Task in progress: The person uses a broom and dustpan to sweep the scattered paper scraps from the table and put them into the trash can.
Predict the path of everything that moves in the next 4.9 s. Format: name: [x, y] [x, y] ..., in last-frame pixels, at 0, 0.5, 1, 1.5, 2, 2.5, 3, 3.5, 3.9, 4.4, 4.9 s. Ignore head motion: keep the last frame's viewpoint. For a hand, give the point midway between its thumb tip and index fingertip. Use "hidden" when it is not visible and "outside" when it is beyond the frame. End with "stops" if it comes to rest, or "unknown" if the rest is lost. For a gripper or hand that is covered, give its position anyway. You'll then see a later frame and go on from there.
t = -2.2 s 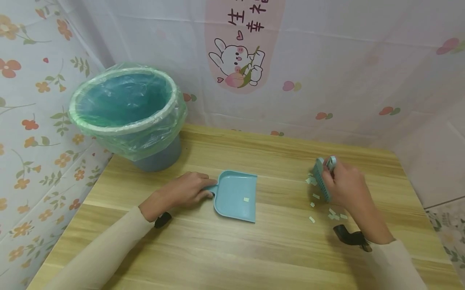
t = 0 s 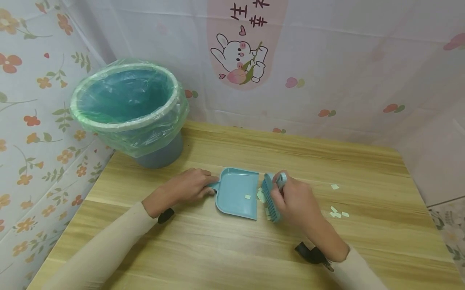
light blue dustpan: [237, 193] [236, 193] [237, 192] [237, 193] [237, 193] [237, 193] [237, 193] [240, 188] [237, 177] [233, 163] [226, 141]
light blue hand broom: [272, 195] [262, 186] [275, 206] [261, 196] [274, 201] [266, 194] [280, 191] [289, 190] stops
pale green paper scraps: [261, 196] [242, 193] [241, 193] [235, 189] [234, 189] [234, 189] [234, 189] [236, 184] [234, 174] [229, 160] [220, 140]
left hand: [217, 190] [217, 189] [218, 188] [219, 188] [218, 187] [218, 187] [219, 187] [220, 183] [215, 176] [208, 164] [198, 140]
right hand: [279, 187] [271, 180] [281, 195] [270, 188] [280, 190] [274, 185] [291, 181] [302, 179] stops

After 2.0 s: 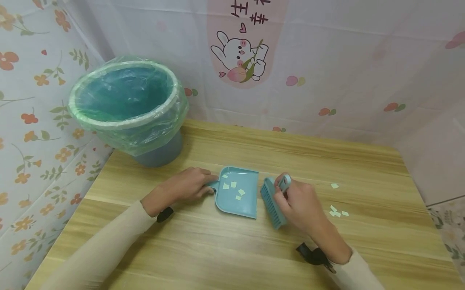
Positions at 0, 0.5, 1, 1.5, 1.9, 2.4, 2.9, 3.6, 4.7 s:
light blue dustpan: [237, 192] [236, 192] [237, 192] [240, 187] [237, 176] [234, 162] [226, 140] [191, 100] [121, 85]
light blue hand broom: [274, 200] [266, 193] [280, 190] [289, 189] stops
pale green paper scraps: [234, 188] [234, 188] [234, 188] [236, 183] [233, 173] [229, 159] [220, 139] [187, 101] [118, 87]
left hand: [218, 186] [218, 186] [219, 186] [220, 182] [215, 174] [208, 163] [198, 139] [159, 103] [86, 90]
right hand: [280, 189] [274, 184] [291, 180] [303, 178] stops

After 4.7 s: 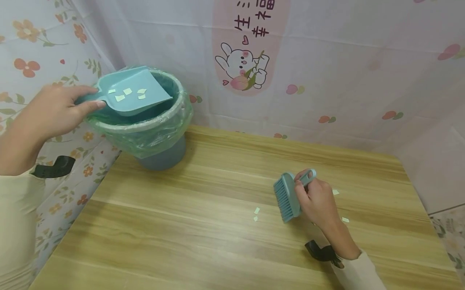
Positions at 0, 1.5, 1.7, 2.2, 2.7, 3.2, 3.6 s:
light blue dustpan: [131, 91] [130, 88] [127, 82] [132, 91] [135, 88] [130, 68] [147, 73]
left hand: [98, 96] [98, 90] [94, 88] [101, 95] [102, 91] [95, 76] [107, 86]

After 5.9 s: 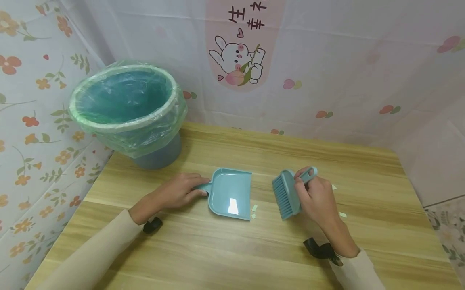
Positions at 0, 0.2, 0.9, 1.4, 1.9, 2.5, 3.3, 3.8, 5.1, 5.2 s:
light blue hand broom: [290, 192] [290, 192] [290, 192] [280, 199] [268, 199] [257, 182] [251, 176] [258, 179] [330, 186] [342, 188]
right hand: [302, 180] [301, 179] [301, 180] [290, 187] [276, 188] [267, 175] [262, 170] [266, 174] [352, 177] [364, 180]

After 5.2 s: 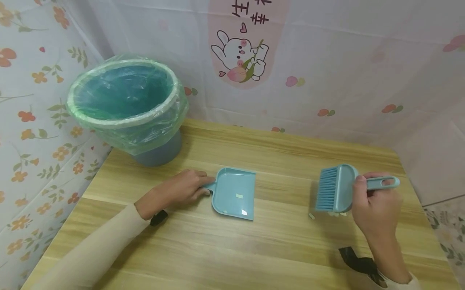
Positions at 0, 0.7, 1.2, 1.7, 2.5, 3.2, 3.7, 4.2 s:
light blue hand broom: [344, 188] [368, 213] [335, 204] [310, 191] [289, 191] [342, 184] [346, 184] [328, 180]
pale green paper scraps: [335, 214] [335, 214] [323, 206] [299, 195] [279, 194] stops
right hand: [367, 179] [387, 205] [347, 193] [321, 181] [297, 180] [357, 174] [358, 173] [336, 174]

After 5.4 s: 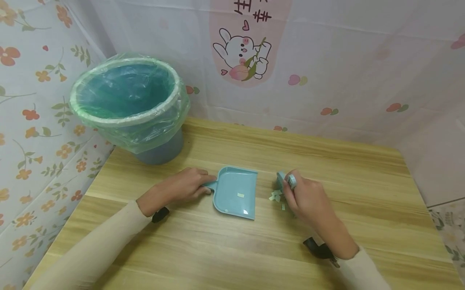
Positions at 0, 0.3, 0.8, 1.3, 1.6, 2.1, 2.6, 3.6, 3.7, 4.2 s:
light blue hand broom: [284, 186] [287, 191] [286, 201] [274, 198] [264, 195] [262, 188] [273, 208] [265, 205] [262, 203] [266, 197]
pale green paper scraps: [275, 196] [274, 196] [274, 196] [265, 196] [257, 195] [241, 193] stops
right hand: [290, 184] [294, 184] [293, 192] [280, 189] [271, 184] [272, 179] [279, 196] [270, 193] [267, 192] [275, 187]

